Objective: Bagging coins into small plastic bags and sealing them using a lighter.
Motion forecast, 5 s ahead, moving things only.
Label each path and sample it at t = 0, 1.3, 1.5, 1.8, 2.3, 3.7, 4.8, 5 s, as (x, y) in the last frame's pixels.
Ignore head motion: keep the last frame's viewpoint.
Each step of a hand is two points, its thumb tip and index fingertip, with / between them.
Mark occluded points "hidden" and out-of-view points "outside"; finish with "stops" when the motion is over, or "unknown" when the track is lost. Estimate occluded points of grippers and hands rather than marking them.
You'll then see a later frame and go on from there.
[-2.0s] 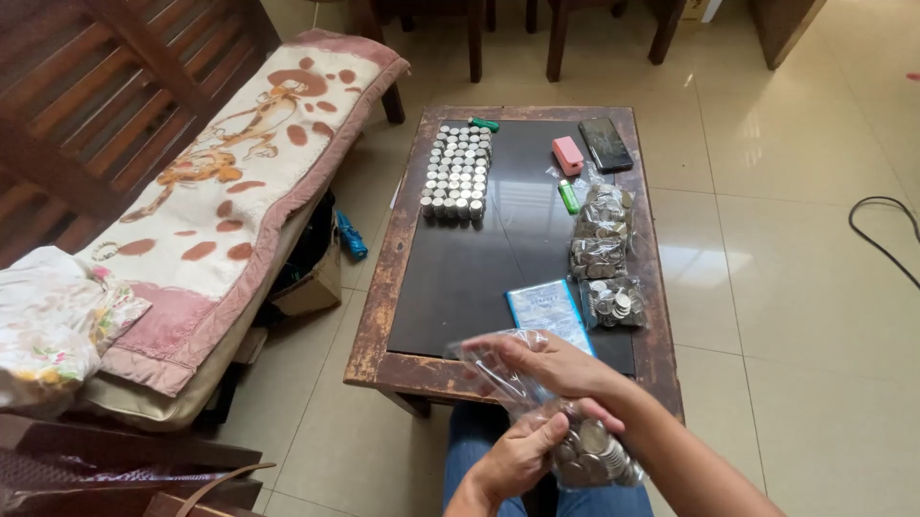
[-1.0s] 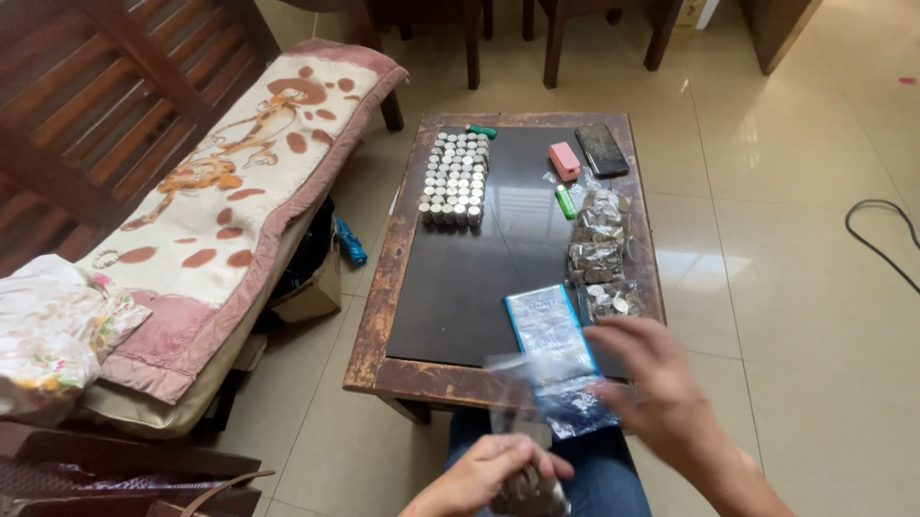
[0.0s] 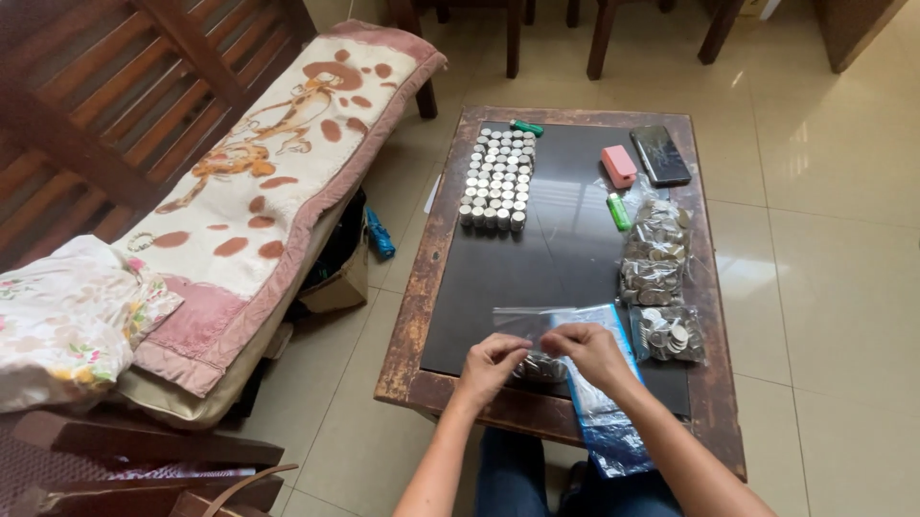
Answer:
left hand: (529, 351)/(531, 341) (509, 352)/(493, 339) (502, 349)/(493, 339) (499, 356)/(514, 358) (516, 364)/(515, 349) (532, 366)/(531, 358) stops
right hand: (545, 336)/(539, 339) (565, 348)/(573, 339) (564, 347)/(566, 339) (563, 352)/(552, 342) (554, 358)/(548, 341) (557, 358)/(551, 351) (558, 362)/(558, 360) (607, 348)/(603, 343)

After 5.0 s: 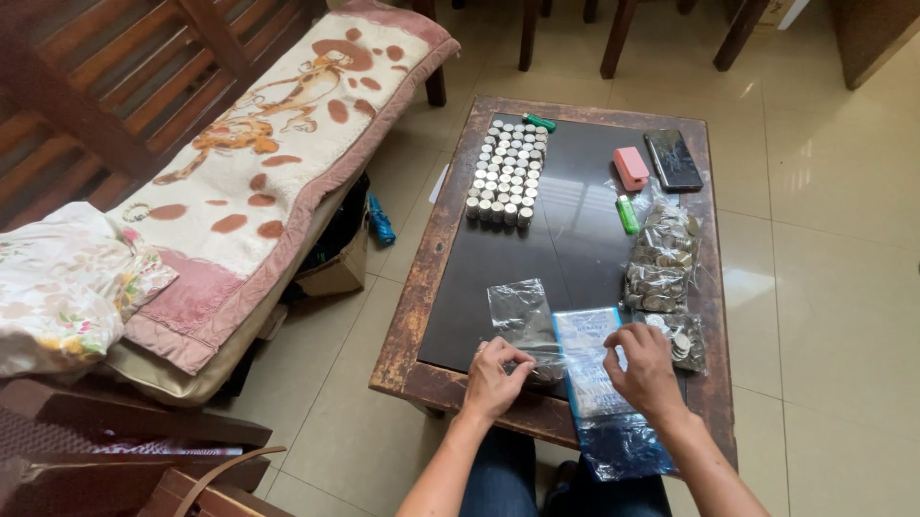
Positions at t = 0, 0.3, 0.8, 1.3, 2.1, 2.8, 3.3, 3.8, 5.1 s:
clear plastic bag of coins: (535, 350) (532, 349) (534, 350) (528, 347) (523, 340) (485, 332) (529, 326) (514, 295) (538, 389)
light green lighter: (627, 215) (627, 215) (627, 215) (627, 215) (627, 215) (627, 215) (627, 215) (620, 204) (591, 348)
left hand: (532, 365)/(531, 362) (533, 364)/(532, 360) (532, 362)/(532, 358) (529, 364)/(525, 355) (494, 358)/(488, 360) (493, 344)/(502, 284) (533, 324)/(542, 303) (512, 290)/(527, 283) (549, 377)/(549, 369)
right hand: (611, 349)/(607, 344) (559, 360)/(554, 357) (582, 352)/(576, 350) (538, 358)/(542, 364) (535, 351)/(534, 358) (505, 302)/(503, 303) (558, 304)/(558, 316) (616, 216)/(627, 210) (594, 320)/(581, 367)

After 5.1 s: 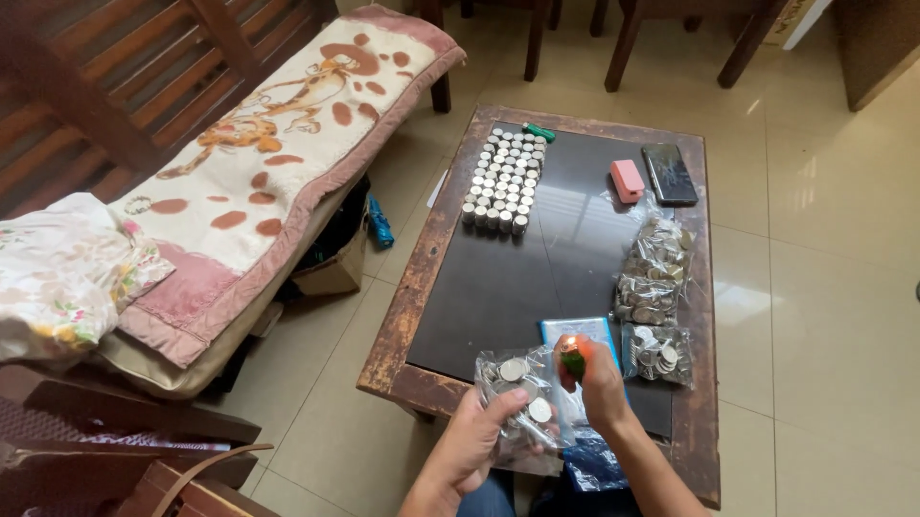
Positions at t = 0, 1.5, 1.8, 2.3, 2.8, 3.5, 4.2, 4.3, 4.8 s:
clear plastic bag of coins: (519, 402) (508, 387) (509, 383) (508, 382) (505, 380) (499, 375) (511, 392) stops
light green lighter: (574, 363) (559, 377) (558, 382) (560, 397) (561, 407) (561, 420) (560, 351) stops
left hand: (530, 390)/(531, 383) (512, 375)/(512, 364) (510, 373)/(503, 366) (508, 372)/(504, 364) (505, 371)/(500, 362) (500, 366)/(502, 359) (512, 378)/(506, 367) (515, 379)/(513, 367) (513, 377)/(517, 364)
right hand: (578, 335)/(563, 382) (563, 348)/(557, 394) (563, 354)/(560, 400) (561, 364)/(559, 406) (561, 375)/(559, 418) (562, 389)/(564, 429) (565, 322)/(555, 366) (563, 321)/(555, 370) (557, 321)/(553, 372)

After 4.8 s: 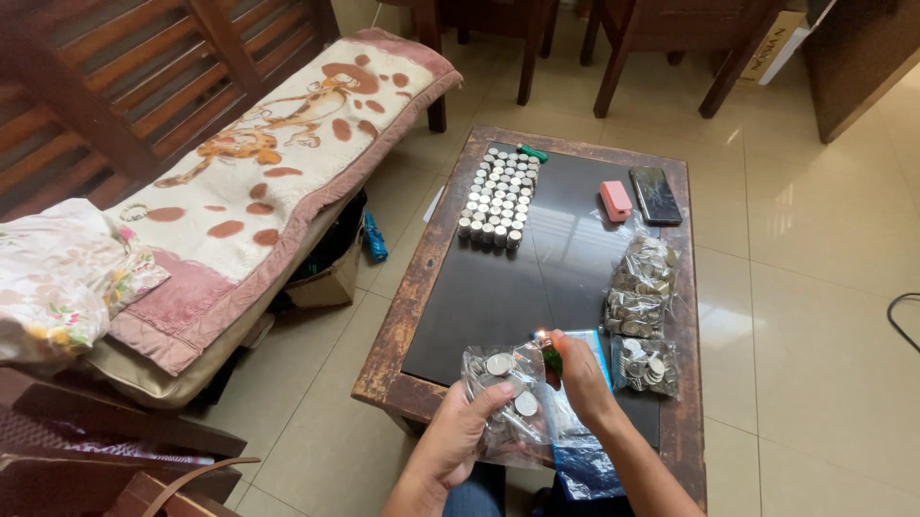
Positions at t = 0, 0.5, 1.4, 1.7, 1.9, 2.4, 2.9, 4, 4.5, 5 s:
light green lighter: (552, 359) (551, 371) (550, 388) (552, 379) (562, 364) (557, 343) (575, 380) (562, 392) (546, 375) (551, 392)
left hand: (511, 381)/(514, 370) (508, 377)/(503, 370) (502, 375)/(505, 368) (501, 378)/(493, 370) (508, 386)/(502, 369) (515, 394)/(513, 370) (512, 386)/(503, 369) (495, 387)/(518, 379) (482, 378)/(493, 373) (488, 386)/(515, 382)
right hand: (552, 329)/(548, 379) (553, 343)/(554, 394) (549, 359)/(550, 401) (560, 359)/(530, 379) (531, 364)/(534, 380) (529, 341)/(536, 365) (540, 384)/(541, 398) (534, 390)/(548, 410) (532, 380)/(550, 398) (515, 390)/(528, 414)

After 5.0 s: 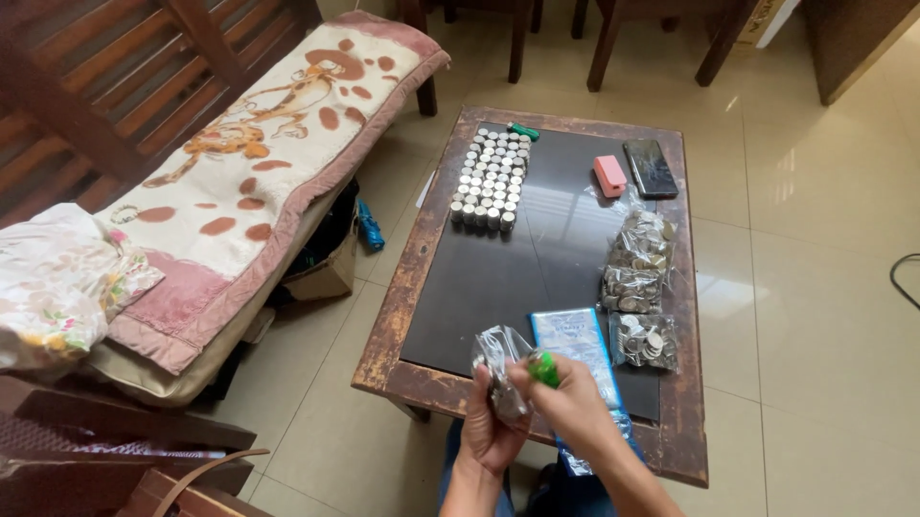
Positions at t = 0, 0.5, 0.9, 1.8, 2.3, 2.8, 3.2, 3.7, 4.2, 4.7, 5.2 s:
clear plastic bag of coins: (505, 378) (482, 386) (503, 405) (511, 424) (541, 429) (756, 516) (661, 460) (560, 436) (485, 361) (466, 335) (449, 341)
light green lighter: (543, 369) (541, 333) (555, 336) stops
left hand: (482, 367)/(509, 361) (466, 375)/(477, 367) (498, 390)/(509, 369) (503, 418)/(513, 408) (552, 426)/(552, 404) (760, 509)/(766, 496) (674, 463)/(667, 425) (573, 434)/(571, 416) (481, 326)/(480, 338) (454, 303)/(441, 310) (532, 333)/(528, 332)
right hand: (508, 369)/(521, 392) (550, 343)/(546, 319) (531, 375)/(512, 382) (593, 410)/(586, 425) (630, 469)/(592, 426) unknown

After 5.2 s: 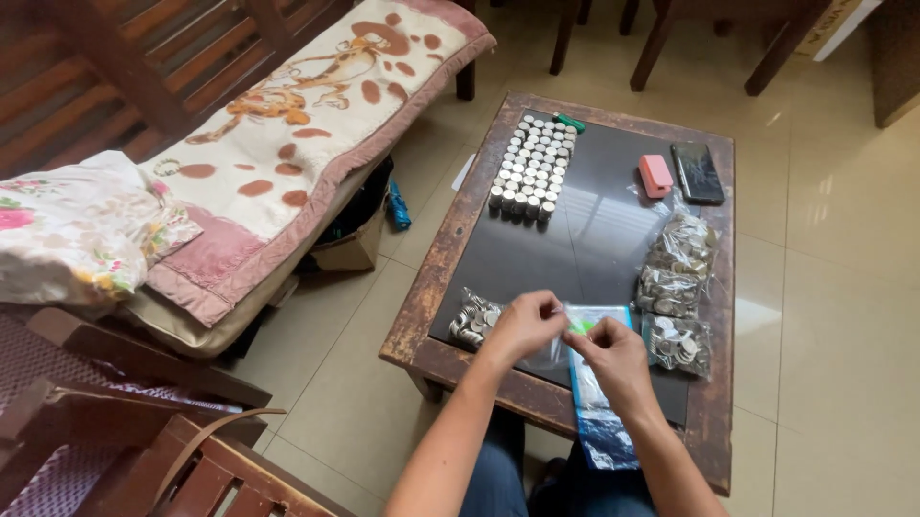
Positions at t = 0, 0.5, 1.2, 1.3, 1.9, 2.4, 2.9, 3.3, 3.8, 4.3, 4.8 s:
clear plastic bag of coins: (480, 322) (473, 318) (519, 320) (519, 320) (503, 310) (522, 347) (516, 344) (509, 341) (507, 334) (512, 340) (516, 352)
left hand: (567, 322)/(562, 321) (532, 312)/(546, 297) (538, 261)/(560, 252) (533, 260)/(554, 248) (482, 256)/(498, 226) (520, 344)/(521, 331) (513, 329)/(514, 331) (498, 314)/(501, 312) (479, 318)/(488, 314) (497, 327)/(498, 313) (498, 353)/(501, 343)
right hand: (567, 328)/(582, 341) (581, 306)/(583, 306) (582, 277)/(589, 259) (551, 313)/(580, 270) (518, 281)/(509, 282) (541, 288)/(531, 296) (539, 271)/(532, 274) (531, 315)/(540, 302) (529, 314)/(523, 304) (536, 328)/(534, 314) (540, 356)/(537, 343)

